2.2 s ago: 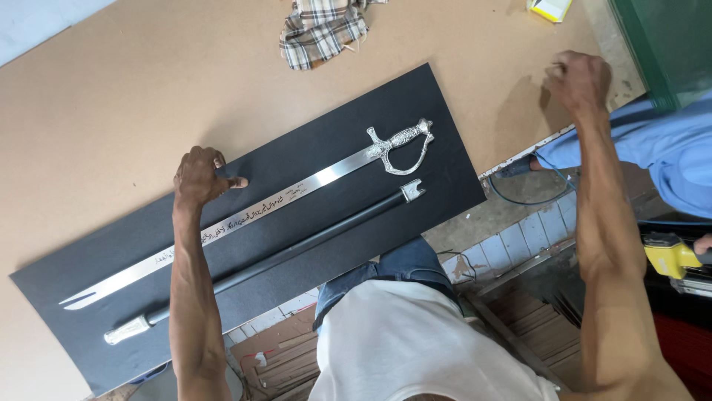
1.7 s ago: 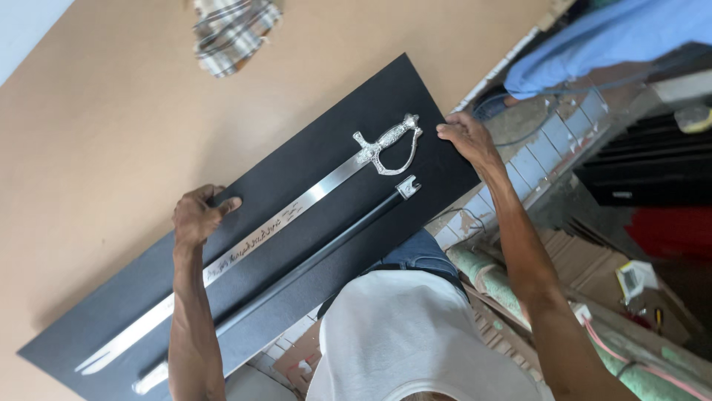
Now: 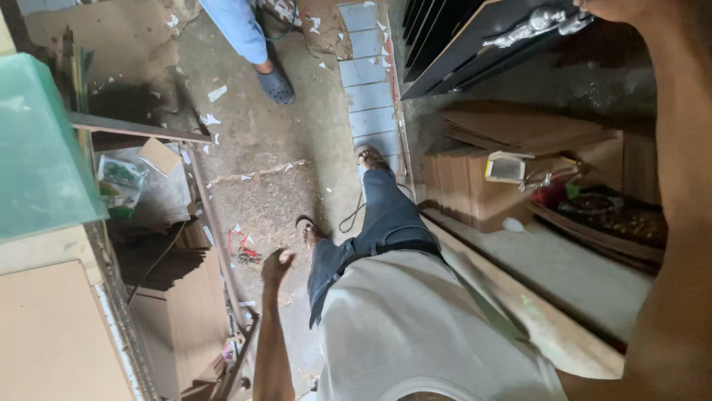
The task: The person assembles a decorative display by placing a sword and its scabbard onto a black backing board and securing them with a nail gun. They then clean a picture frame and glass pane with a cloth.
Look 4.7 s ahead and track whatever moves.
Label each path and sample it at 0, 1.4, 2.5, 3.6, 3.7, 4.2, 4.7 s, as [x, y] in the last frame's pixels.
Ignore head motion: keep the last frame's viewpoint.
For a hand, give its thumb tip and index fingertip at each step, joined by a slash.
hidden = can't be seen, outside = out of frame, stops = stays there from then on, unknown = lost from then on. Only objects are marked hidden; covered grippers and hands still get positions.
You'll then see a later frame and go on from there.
plaid cloth: [34, 374] [34, 374] outside outside outside outside outside
left hand: [302, 248]/[290, 242] [298, 335]/[296, 331] outside outside outside outside outside
right hand: [569, 15]/[575, 1] [236, 255]/[215, 248] outside outside outside outside outside/[0, 261]

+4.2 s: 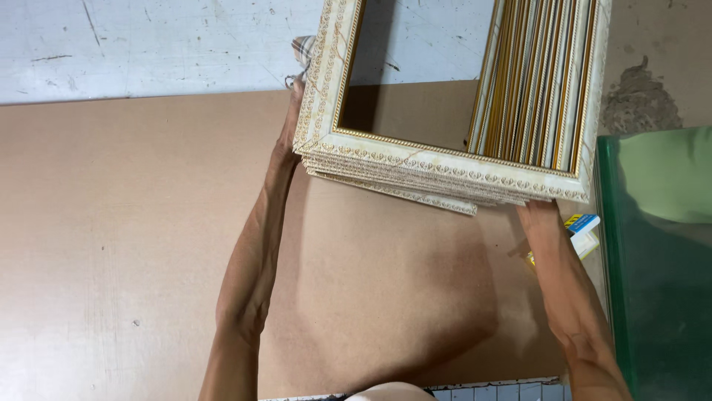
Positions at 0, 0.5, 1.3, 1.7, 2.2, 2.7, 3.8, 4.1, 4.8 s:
plaid cloth: [303, 50] [235, 236] outside outside outside outside [391, 372] [418, 370] [407, 258]
stack of white and gold picture frames: [451, 84] [363, 181] outside outside outside stops
blue-grey picture frame: hidden hidden hidden hidden hidden hidden hidden [98, 299] [122, 293]
left hand: [293, 89]/[323, 76] [246, 271]/[266, 227] outside outside outside outside outside outside [209, 356]/[205, 338]
right hand: [524, 183]/[512, 175] [479, 261]/[467, 251] [219, 348]/[209, 344] [81, 398]/[76, 395] outside outside outside outside [407, 226]/[446, 213]

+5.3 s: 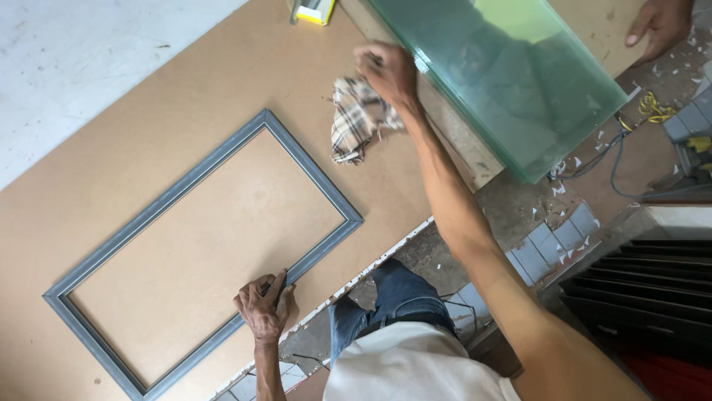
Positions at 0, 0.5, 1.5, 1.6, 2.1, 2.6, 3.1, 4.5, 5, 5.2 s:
plaid cloth: [358, 117] [539, 247] [502, 289] [497, 309] [422, 267] [360, 263] [348, 268] [269, 180] [233, 246] [155, 290]
blue-grey picture frame: [204, 256] [204, 227] stops
clear glass pane: [506, 67] [583, 129] [508, 168] [469, 183] [218, 266] [167, 285] [171, 269] [196, 233] stops
left hand: [294, 287]/[282, 272] [345, 226]/[338, 215] [367, 168]/[361, 138] [323, 157]/[304, 127] [124, 307]/[106, 293] [129, 341]/[109, 336] [142, 332]/[108, 330] [117, 314]/[91, 312] [111, 319]/[94, 312] [110, 306]/[96, 298]
right hand: [369, 61]/[368, 53] [582, 201]/[581, 214] [562, 284]/[569, 264] [562, 304]/[571, 280] [421, 219]/[422, 206] [301, 201]/[304, 197] [296, 213]/[298, 206] [308, 193]/[294, 188] [247, 291]/[234, 254] [176, 351]/[162, 301]

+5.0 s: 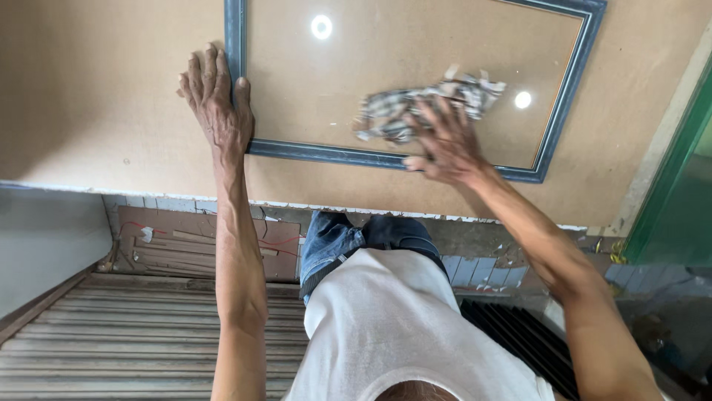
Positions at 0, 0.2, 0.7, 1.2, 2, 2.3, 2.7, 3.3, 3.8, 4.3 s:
plaid cloth: [428, 108] [314, 85] [508, 104] [501, 75] [585, 29] outside [417, 18] outside [314, 124] [281, 123]
left hand: [239, 75]/[217, 49] [252, 61]/[234, 35] [273, 40]/[245, 10] [270, 57]/[245, 32] [263, 62]/[242, 36] [266, 47]/[246, 19] [258, 49]/[234, 22] [244, 64]/[225, 27] [220, 62]/[207, 36] [192, 84]/[156, 37]
right hand: [410, 161]/[409, 114] [303, 166]/[302, 101] [476, 131]/[498, 97] [453, 121]/[482, 80] [504, 75]/[544, 20] [324, 68]/outside [362, 84]/[376, 19] [259, 65]/outside [317, 190]/[306, 144] [291, 200]/[265, 145]

